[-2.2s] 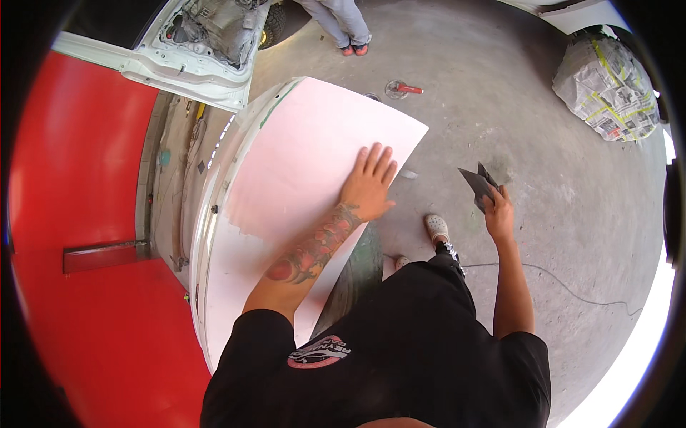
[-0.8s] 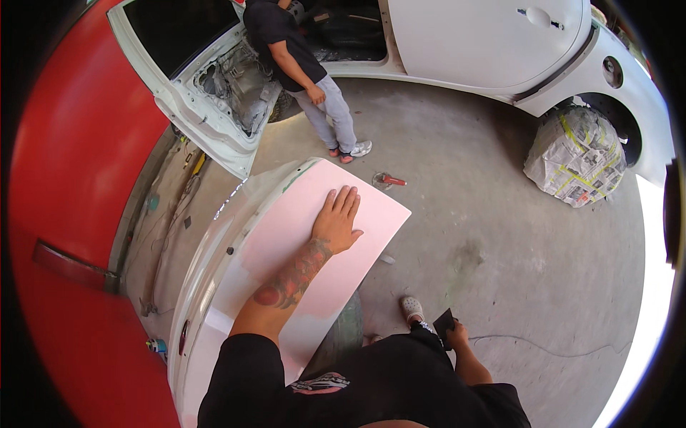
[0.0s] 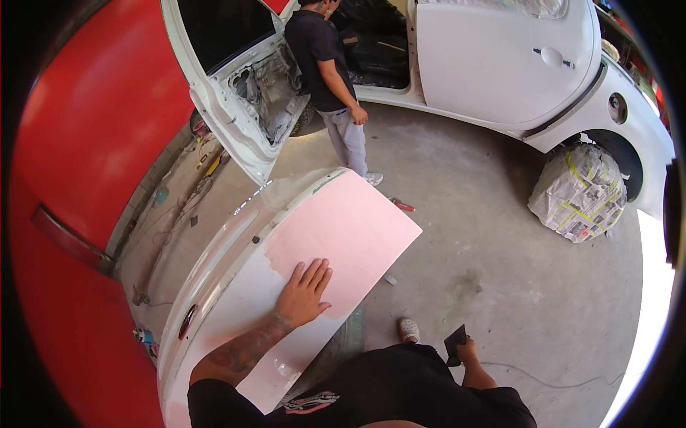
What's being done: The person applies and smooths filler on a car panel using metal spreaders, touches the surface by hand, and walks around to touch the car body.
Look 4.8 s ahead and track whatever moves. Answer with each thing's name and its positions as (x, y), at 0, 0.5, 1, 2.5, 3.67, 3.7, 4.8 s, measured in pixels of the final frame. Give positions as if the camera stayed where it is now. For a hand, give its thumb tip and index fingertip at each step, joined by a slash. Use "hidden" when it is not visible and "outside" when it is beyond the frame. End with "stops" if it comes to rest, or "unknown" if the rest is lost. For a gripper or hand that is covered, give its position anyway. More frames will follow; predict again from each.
dark metal spreaders: (456, 343) (460, 348) (453, 348) (454, 352) (444, 349) (444, 349) (441, 360)
left hand: (330, 303)/(329, 268) (362, 228)/(359, 191) (355, 246)/(352, 210) (319, 298)/(318, 262) (345, 246)/(345, 209) (344, 247)/(344, 210) (367, 248)/(372, 213)
right hand: (458, 346)/(458, 338) (461, 351)/(463, 344) (455, 350)/(457, 343) (456, 353)/(459, 346) (446, 350)/(450, 343) (446, 350)/(450, 343) (442, 361)/(449, 355)

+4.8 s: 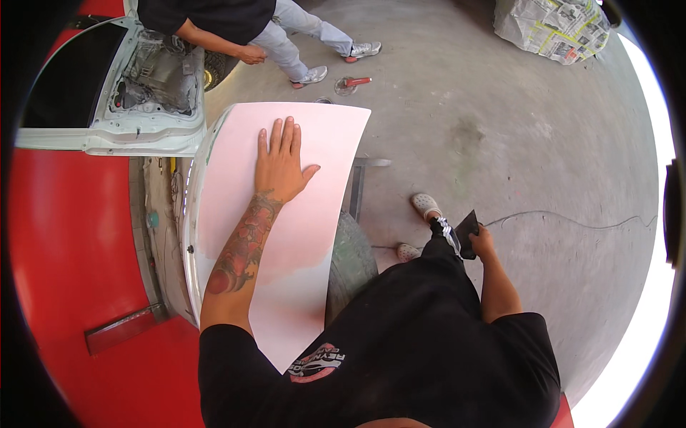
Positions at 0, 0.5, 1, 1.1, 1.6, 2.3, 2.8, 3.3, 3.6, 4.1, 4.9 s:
left hand: (314, 165)/(295, 127) (319, 174)/(301, 137) (315, 244)/(296, 212) (317, 261)/(301, 228) (273, 209)/(243, 175) (294, 140)/(268, 108) (301, 201)/(276, 170) (318, 264)/(301, 231) (287, 213)/(264, 177) (294, 125)/(270, 93) (301, 210)/(277, 177)

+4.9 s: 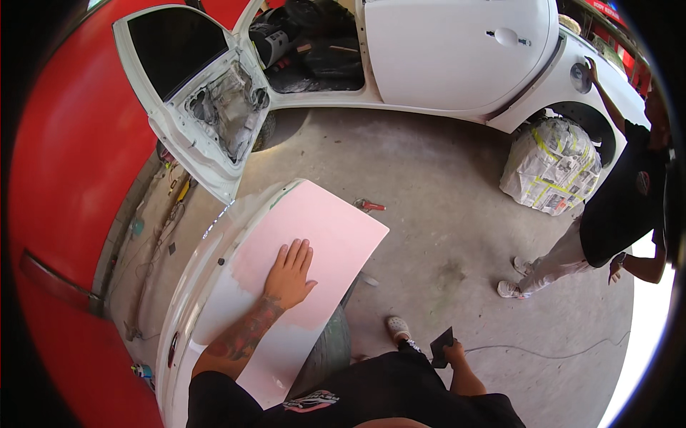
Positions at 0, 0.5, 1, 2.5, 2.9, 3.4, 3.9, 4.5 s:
left hand: (315, 282)/(309, 249) (295, 325)/(290, 291) (320, 244)/(312, 208) unknown

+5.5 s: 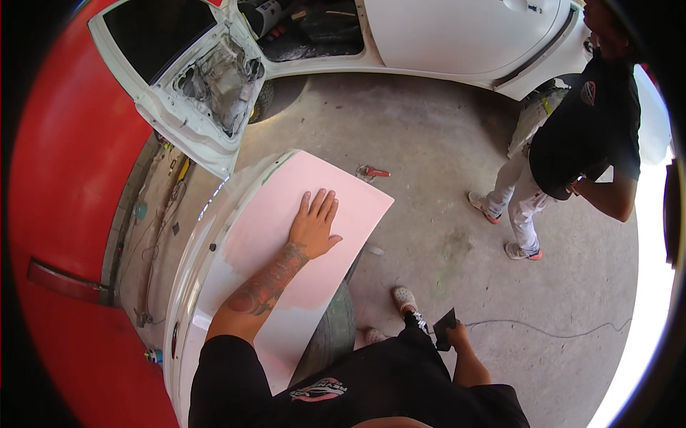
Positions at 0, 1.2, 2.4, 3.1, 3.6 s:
dark metal spreaders: (445, 327) (440, 324) (438, 323) (442, 328) (427, 302)
left hand: (339, 238)/(334, 201) (304, 295)/(299, 260) (306, 267)/(298, 230) (324, 289)/(323, 254) (318, 300)/(315, 266)
right hand: (447, 329)/(448, 320) (442, 325)/(444, 317) (442, 322)/(444, 316) (447, 330)/(447, 323) (434, 304)/(434, 294)

